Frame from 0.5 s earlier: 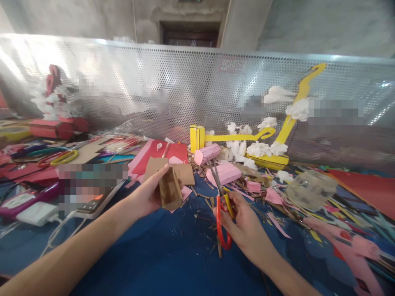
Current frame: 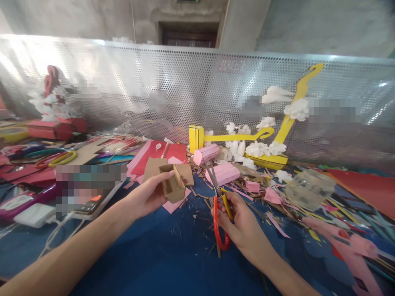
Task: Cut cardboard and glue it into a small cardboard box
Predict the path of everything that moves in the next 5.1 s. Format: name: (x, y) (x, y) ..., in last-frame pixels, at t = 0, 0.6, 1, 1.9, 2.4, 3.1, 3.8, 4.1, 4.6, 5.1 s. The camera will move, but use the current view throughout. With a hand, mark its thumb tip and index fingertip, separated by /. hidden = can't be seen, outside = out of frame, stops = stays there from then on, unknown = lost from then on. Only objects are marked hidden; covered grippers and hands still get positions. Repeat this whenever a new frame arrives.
small brown cardboard box: (173, 184) (175, 183) (175, 178) (174, 176) (171, 165) (165, 182) (165, 182) (165, 182) (166, 181) (161, 159)
red and yellow scissors: (219, 200) (219, 200) (218, 198) (217, 201) (221, 192) (227, 203) (223, 203) (223, 203) (232, 201) (236, 200)
left hand: (175, 174)/(180, 170) (174, 169)/(179, 169) (175, 174)/(177, 166) (180, 178)/(180, 171) (170, 169)/(168, 165) (112, 190)/(120, 178) (83, 219)/(86, 203) (71, 225)/(75, 216) (164, 192)/(164, 174) (162, 159)/(160, 154)
right hand: (216, 207)/(217, 204) (216, 207)/(216, 203) (215, 207)/(216, 203) (214, 207)/(215, 203) (219, 201)/(222, 193) (226, 208)/(225, 201) (224, 209)/(222, 202) (225, 209)/(222, 201) (232, 206)/(230, 197) (248, 201)/(241, 201)

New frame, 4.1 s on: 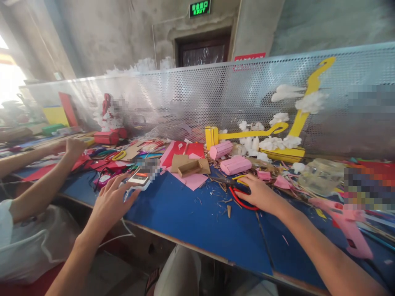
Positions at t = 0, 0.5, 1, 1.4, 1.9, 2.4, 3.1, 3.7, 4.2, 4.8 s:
small brown cardboard box: (189, 168) (190, 167) (185, 152) (202, 176) stops
red and yellow scissors: (235, 185) (243, 184) (243, 178) (241, 173) stops
flat brown cardboard sheet: (188, 162) (188, 162) (188, 162) (188, 162) (197, 156) (195, 138) (211, 153) (224, 147) (215, 136) (200, 127)
left hand: (137, 189)/(136, 186) (189, 174)/(188, 162) (186, 152)/(184, 149) (198, 173)/(199, 166) (200, 170)/(198, 159) (195, 145)/(194, 139) (214, 174)/(214, 163) (202, 158)/(201, 159) (193, 149)/(190, 150) (185, 144)/(181, 147)
right hand: (236, 190)/(234, 185) (244, 189)/(242, 182) (255, 183)/(249, 182) (245, 193)/(246, 197) (229, 189)/(224, 189) (233, 185)/(228, 187) (229, 181)/(223, 180) (246, 169)/(243, 169) (248, 166)/(245, 166) (246, 169)/(243, 169)

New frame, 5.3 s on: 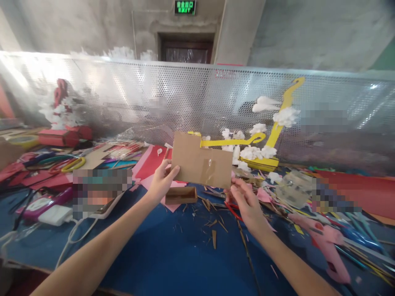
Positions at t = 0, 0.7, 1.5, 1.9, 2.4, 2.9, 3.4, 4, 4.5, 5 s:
flat brown cardboard sheet: (201, 163) (204, 170) (204, 171) (204, 171) (204, 171) (204, 172) (207, 170) (196, 172) (182, 163) (184, 166)
left hand: (181, 166)/(178, 167) (184, 171)/(183, 170) (183, 172)/(182, 170) (183, 171)/(182, 172) (184, 172)/(182, 172) (184, 172)/(182, 172) (185, 173)/(185, 172) (180, 168)/(178, 165) (170, 162)/(167, 159) (172, 163)/(169, 160)
right hand: (231, 186)/(228, 182) (226, 189)/(226, 195) (226, 189)/(227, 196) (227, 188)/(227, 196) (227, 189)/(227, 196) (226, 190)/(227, 197) (231, 187)/(231, 194) (231, 187)/(226, 189) (238, 179)/(234, 178) (236, 191)/(231, 190)

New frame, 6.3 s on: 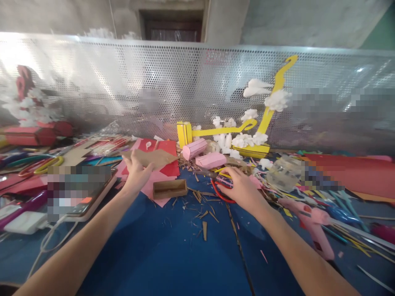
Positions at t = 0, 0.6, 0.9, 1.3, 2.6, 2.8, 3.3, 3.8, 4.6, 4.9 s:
small brown cardboard box: (170, 189) (175, 188) (171, 184) (160, 169) (163, 168) (163, 166) (162, 165) (159, 165) hidden hidden
red and yellow scissors: (217, 178) (217, 180) (216, 180) (215, 184) (215, 181) (215, 181) (208, 173) (170, 162) stops
left hand: (156, 166)/(136, 150) (180, 186)/(175, 171) (177, 188)/(172, 185) (164, 173)/(163, 170) (168, 180)/(172, 177) (163, 177)/(169, 176) (159, 175)/(166, 173) (157, 171)/(166, 162) (156, 178)/(167, 178) (159, 179)/(166, 182)
right hand: (220, 183)/(220, 175) (219, 183)/(220, 179) (219, 183)/(219, 179) (215, 191)/(212, 189) (224, 189)/(220, 183) (223, 187)/(219, 180) (216, 184)/(220, 177) (172, 153)/(172, 154) (141, 203)/(141, 207) (181, 170)/(179, 173)

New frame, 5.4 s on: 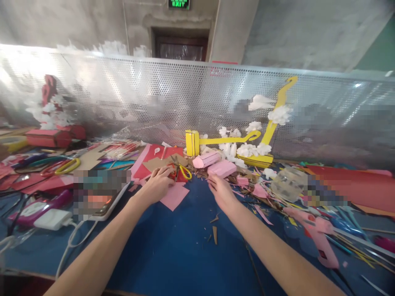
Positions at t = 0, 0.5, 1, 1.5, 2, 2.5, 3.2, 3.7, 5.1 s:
wide pink paper box: (222, 169) (226, 170) (225, 171) (221, 157) (209, 153) (202, 152) stops
pink hot glue gun: (316, 228) (316, 228) (316, 228) (316, 228) (316, 228) (316, 228) (316, 226) (310, 221) (336, 234)
right hand: (204, 171)/(200, 173) (222, 184)/(218, 182) (227, 179)/(218, 172) (224, 163)/(220, 152) (211, 168)/(202, 156) (202, 199)/(195, 194) (315, 247)/(326, 259) (312, 240)/(320, 252) (333, 255)/(347, 272)

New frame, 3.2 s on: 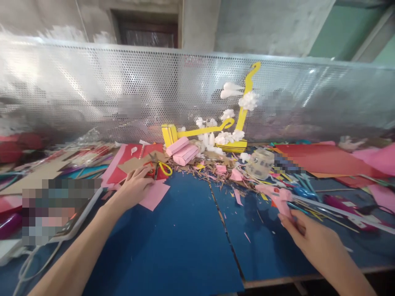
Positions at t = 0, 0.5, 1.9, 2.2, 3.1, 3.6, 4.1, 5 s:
small brown cardboard box: hidden hidden hidden hidden hidden hidden (145, 173) (159, 197)
pink hot glue gun: (278, 198) (274, 195) (293, 202) (282, 198) stops
left hand: (149, 182)/(155, 186) (150, 182)/(154, 185) (150, 182)/(154, 185) (150, 181)/(155, 185) (150, 182)/(155, 185) (145, 178)/(151, 179) (148, 178)/(147, 166) (159, 174)/(158, 172)
right hand: (280, 216)/(288, 224) (277, 211)/(284, 219) (293, 219)/(303, 230) (284, 215)/(291, 223) (285, 213)/(292, 213) (235, 250)/(255, 270) (183, 188)/(193, 202) (190, 187)/(186, 188)

